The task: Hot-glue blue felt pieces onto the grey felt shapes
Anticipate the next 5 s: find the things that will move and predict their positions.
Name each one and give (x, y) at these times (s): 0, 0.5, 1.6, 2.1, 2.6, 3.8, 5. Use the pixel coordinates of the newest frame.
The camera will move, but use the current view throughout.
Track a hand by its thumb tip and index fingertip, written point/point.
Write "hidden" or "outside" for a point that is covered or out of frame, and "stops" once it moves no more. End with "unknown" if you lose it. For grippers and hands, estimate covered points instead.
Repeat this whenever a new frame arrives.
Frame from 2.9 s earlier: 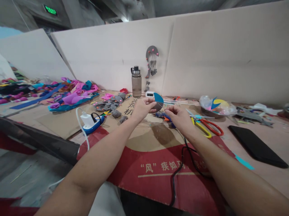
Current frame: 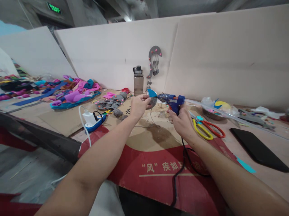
grey felt crescent with blue felt piece and yarn: (152, 98) (153, 99) (164, 104) (165, 105) (166, 106) (165, 109) (163, 106)
blue hot glue gun: (174, 102) (177, 108) (170, 116) stops
left hand: (151, 98)/(152, 98) (152, 98)/(151, 99) (163, 105)/(164, 105) (164, 107)/(164, 107) (164, 106)/(163, 107) (163, 108)/(163, 106) (164, 104)/(163, 107)
right hand: (169, 109)/(170, 100) (171, 113)/(172, 113) (168, 107)/(170, 109) stops

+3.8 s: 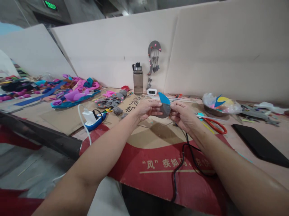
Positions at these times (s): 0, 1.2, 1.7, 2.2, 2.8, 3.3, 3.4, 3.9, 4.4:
grey felt crescent with blue felt piece and yarn: (165, 106) (163, 103) (164, 105) (170, 107) (168, 104) (164, 104) (161, 102) (169, 112) (170, 118)
left hand: (162, 105)/(162, 103) (164, 100)/(162, 104) (168, 102)/(165, 105) (171, 106)/(169, 106) (166, 104)/(165, 103) (163, 101)/(160, 100) (160, 99)/(157, 97) (167, 107)/(168, 97) (171, 115)/(175, 105)

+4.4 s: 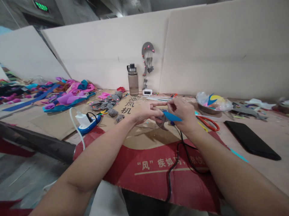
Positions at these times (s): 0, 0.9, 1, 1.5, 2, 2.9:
grey felt crescent with blue felt piece and yarn: (165, 118) (164, 119) (164, 121) (165, 120) (164, 121) (148, 98)
left hand: (165, 115)/(169, 105) (164, 116)/(168, 105) (164, 118)/(168, 106) (165, 118)/(168, 106) (165, 118)/(170, 106) (146, 94)/(145, 94)

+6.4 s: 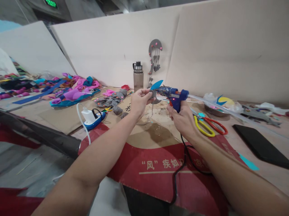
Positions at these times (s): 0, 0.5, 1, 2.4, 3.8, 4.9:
grey felt crescent with blue felt piece and yarn: (154, 92) (154, 91) (158, 95) (166, 100) (169, 102) (160, 99)
blue hot glue gun: (175, 97) hidden hidden (176, 117) stops
left hand: (153, 92)/(150, 92) (152, 91)/(149, 91) (158, 94)/(156, 92) (163, 97)/(162, 99) (165, 98)/(162, 99) (163, 100)/(162, 98)

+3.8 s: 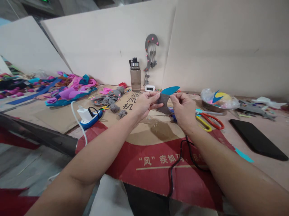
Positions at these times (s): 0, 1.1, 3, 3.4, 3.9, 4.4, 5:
grey felt crescent with blue felt piece and yarn: (166, 98) (156, 96) (160, 95) (164, 99) (162, 97) (163, 100) (155, 96)
left hand: (162, 94)/(158, 96) (160, 97)/(158, 94) (161, 98)/(162, 97) (165, 99)/(162, 98) (162, 95)/(160, 96) (165, 97)/(162, 100) (153, 94)/(152, 96)
right hand: (171, 96)/(171, 98) (161, 102)/(160, 99) (162, 100)/(166, 102) (170, 96)/(171, 100) (168, 99)/(173, 96) (168, 99)/(166, 100) (162, 105)/(163, 103)

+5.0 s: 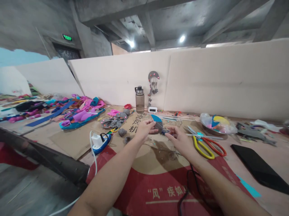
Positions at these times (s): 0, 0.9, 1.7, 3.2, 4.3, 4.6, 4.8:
grey felt crescent with blue felt piece and yarn: (158, 124) (151, 122) (133, 110) (141, 115) (143, 117) stops
left hand: (157, 122)/(156, 123) (147, 118)/(147, 118) (128, 110)/(128, 108) (137, 114)/(137, 114) (140, 114)/(140, 114) stops
right hand: (166, 133)/(166, 130) (165, 138)/(166, 141) (172, 132)/(173, 131) (179, 131)/(177, 131) (176, 128)/(179, 125) stops

